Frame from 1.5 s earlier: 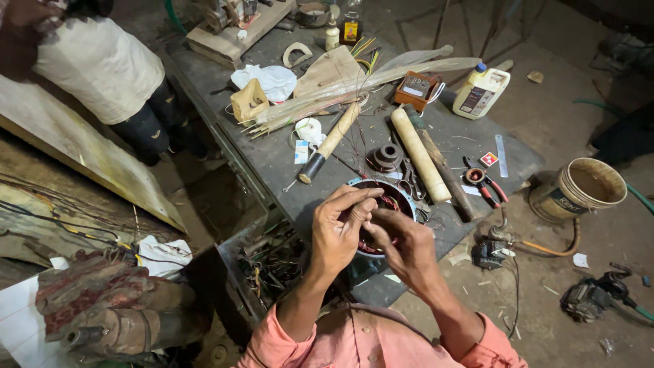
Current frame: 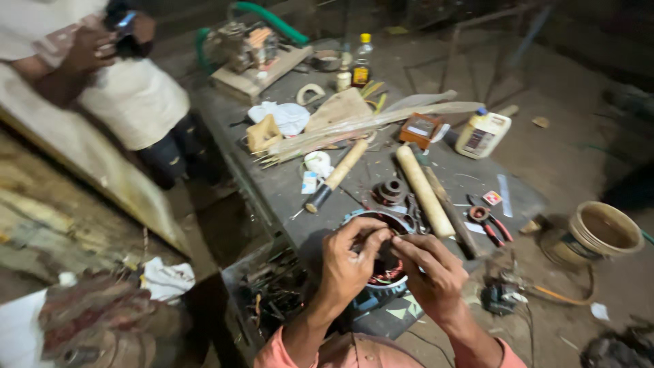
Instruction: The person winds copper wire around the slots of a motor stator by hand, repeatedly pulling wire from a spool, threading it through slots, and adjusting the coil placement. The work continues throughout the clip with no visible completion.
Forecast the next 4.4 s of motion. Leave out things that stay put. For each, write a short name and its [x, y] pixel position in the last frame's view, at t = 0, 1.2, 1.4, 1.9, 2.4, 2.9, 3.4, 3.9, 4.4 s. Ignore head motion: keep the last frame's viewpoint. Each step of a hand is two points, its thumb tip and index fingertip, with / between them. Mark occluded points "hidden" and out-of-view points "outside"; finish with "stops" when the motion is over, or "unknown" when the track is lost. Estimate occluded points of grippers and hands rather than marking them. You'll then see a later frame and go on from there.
thin strand of copper wire: [389, 235] [399, 245] [400, 245] [405, 262] [404, 256] [409, 245] [412, 245] [416, 246] [384, 232]
left hand: [385, 230]/[383, 226] [395, 248]/[391, 241] [395, 253]/[394, 245] [395, 255]/[391, 251] [391, 262]/[387, 258] [395, 255]/[391, 252] [398, 258]/[394, 255] [401, 249]/[398, 249] [376, 230]/[376, 233]
right hand: [399, 249]/[398, 239] [400, 256]/[403, 245] [404, 253]/[407, 244] [417, 271]/[420, 263] [424, 268]/[419, 259] [429, 252]/[422, 245] [432, 254]/[429, 245] [440, 260]/[440, 251] [396, 274]/[390, 230]

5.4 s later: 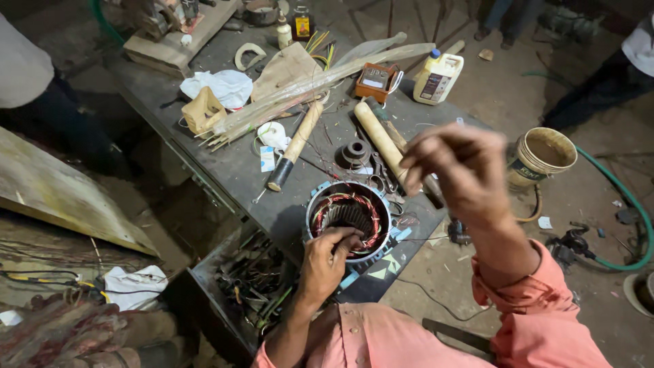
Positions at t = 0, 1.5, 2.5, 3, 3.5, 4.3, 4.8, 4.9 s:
thin strand of copper wire: [384, 201] [394, 231] [407, 247] [415, 250] hidden hidden hidden hidden
left hand: [355, 236]/[357, 228] [345, 238]/[350, 231] [305, 199]/[308, 187] [321, 210]/[328, 199] [314, 210]/[331, 200] [335, 246]/[327, 234] [371, 248]/[370, 247] [369, 251]/[369, 249]
right hand: [427, 145]/[413, 149] [504, 194]/[479, 185] [407, 250]/[415, 249] [367, 243]/[391, 221] [379, 252]/[388, 214] [393, 218]/[386, 192] stops

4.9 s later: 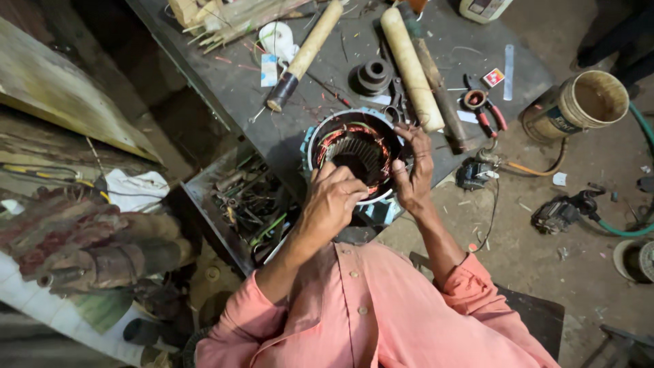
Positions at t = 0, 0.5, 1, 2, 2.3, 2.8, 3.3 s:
thin strand of copper wire: hidden hidden [336, 192] [348, 191] [356, 189] [389, 178] [378, 180]
left hand: [364, 193]/[365, 191] [353, 190]/[358, 190] [320, 199]/[324, 192] [336, 207]/[332, 192] [336, 200]/[340, 189] [331, 207]/[342, 191] [347, 204]/[351, 189]
right hand: [394, 162]/[399, 131] [426, 194]/[435, 176] [342, 214]/[338, 190] [355, 196]/[354, 187] [363, 192]/[359, 184] [391, 185]/[383, 180] [381, 186]/[370, 183]

